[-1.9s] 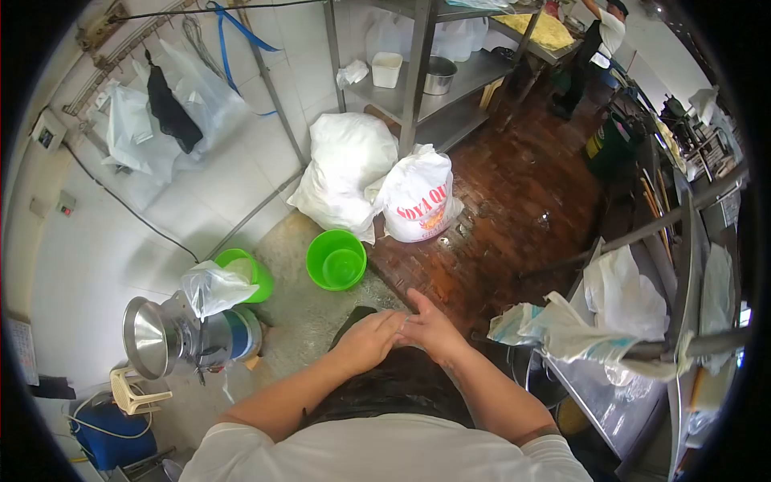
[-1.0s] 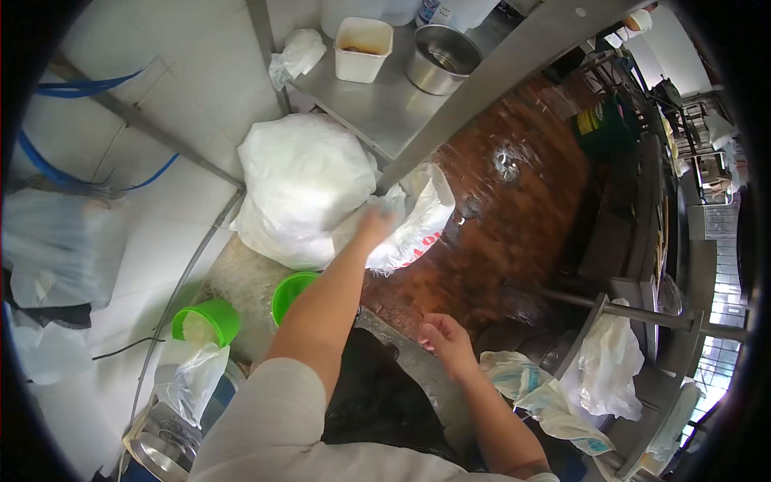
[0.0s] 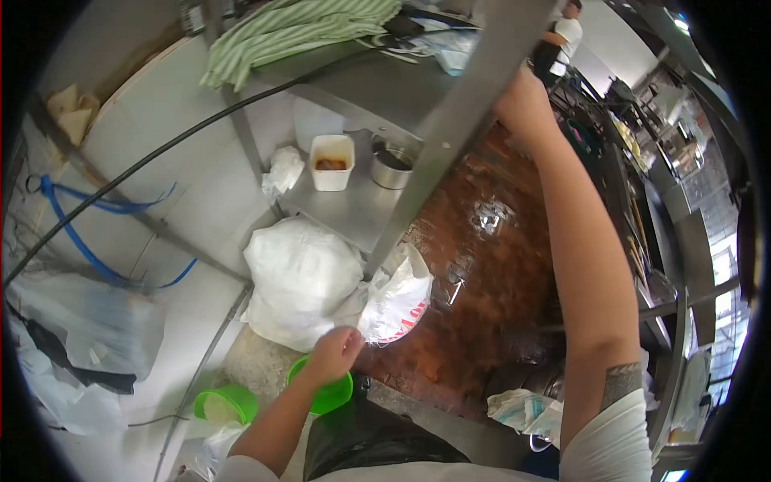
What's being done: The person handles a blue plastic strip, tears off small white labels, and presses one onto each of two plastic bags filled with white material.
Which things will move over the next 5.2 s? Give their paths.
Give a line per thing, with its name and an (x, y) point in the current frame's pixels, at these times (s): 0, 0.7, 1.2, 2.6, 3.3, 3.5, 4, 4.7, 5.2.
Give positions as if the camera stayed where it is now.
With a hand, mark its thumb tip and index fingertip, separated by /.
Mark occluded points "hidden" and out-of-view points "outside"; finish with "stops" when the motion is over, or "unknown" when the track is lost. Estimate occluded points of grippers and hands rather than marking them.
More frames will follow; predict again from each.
long blue strip of printed labels: (448, 51) (455, 51) (571, 105) hidden hidden hidden hidden hidden hidden
left hand: (362, 337)/(356, 335) (343, 391)/(338, 388) (381, 386)/(376, 379) unknown
right hand: (482, 76)/(490, 61) (499, 59)/(507, 56) (605, 117)/(601, 119) unknown

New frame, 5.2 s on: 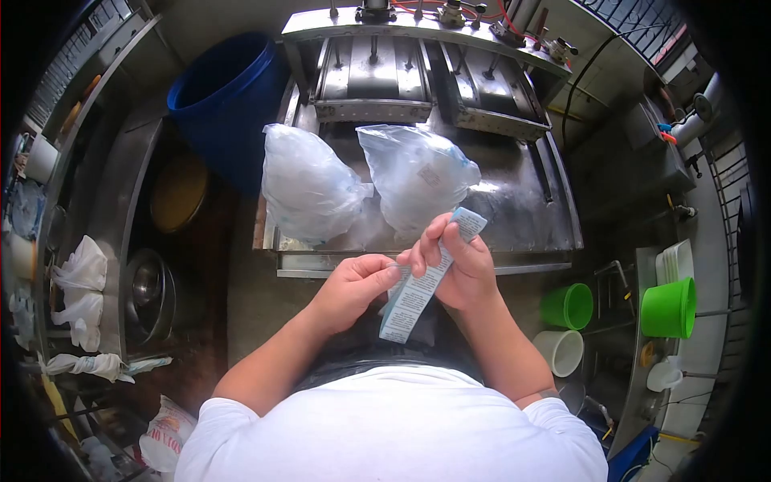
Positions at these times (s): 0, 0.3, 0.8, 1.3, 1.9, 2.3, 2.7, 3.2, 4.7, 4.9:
long blue strip of printed labels: (428, 275) (435, 264) (423, 284) (421, 295) (406, 290) (406, 292) (405, 292) (406, 293) (427, 295) (421, 293)
short piece of blue label strip: (394, 277) (381, 266) (390, 272) (389, 284) (383, 293) (384, 298) (383, 300) (382, 303) (392, 261) (385, 258)
left hand: (393, 267)/(402, 273) (375, 252)/(382, 259) (367, 248)/(379, 257) (368, 271)/(361, 260) (379, 284)/(377, 272) (377, 285)/(378, 278) (379, 289)/(376, 281) (369, 287)/(370, 282) (364, 257)/(357, 256) (385, 274)/(383, 262)
right hand: (461, 221)/(433, 225) (469, 212)/(444, 217) (397, 264)/(395, 262) (400, 271)/(395, 269) (388, 289)/(384, 284) (390, 293)/(386, 284) (389, 293)/(385, 287) (387, 297)/(385, 293) (409, 274)/(406, 266) (403, 280)/(398, 271)

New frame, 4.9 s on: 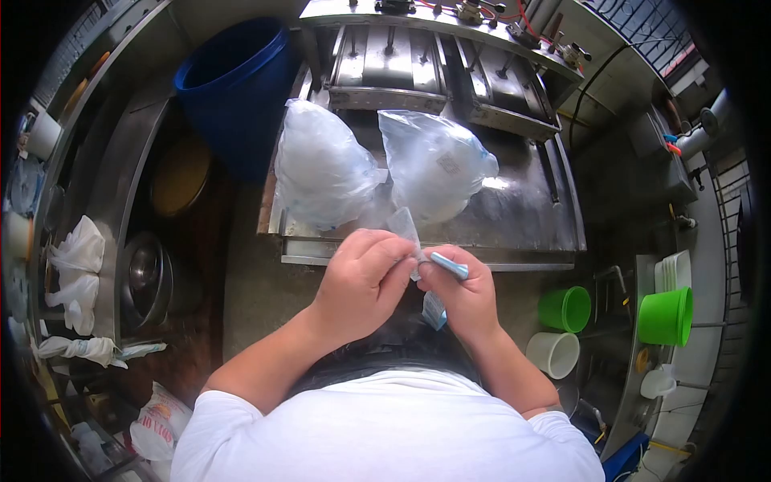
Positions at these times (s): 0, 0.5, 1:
short piece of blue label strip: (408, 241) (417, 265) (422, 254)
small white label: hidden (410, 268) (372, 222)
left hand: (408, 257)/(409, 244) (402, 261)/(404, 257) (357, 217)/(362, 217)
right hand: (425, 265)/(419, 256) (420, 276)/(416, 268) (441, 256)/(440, 236)

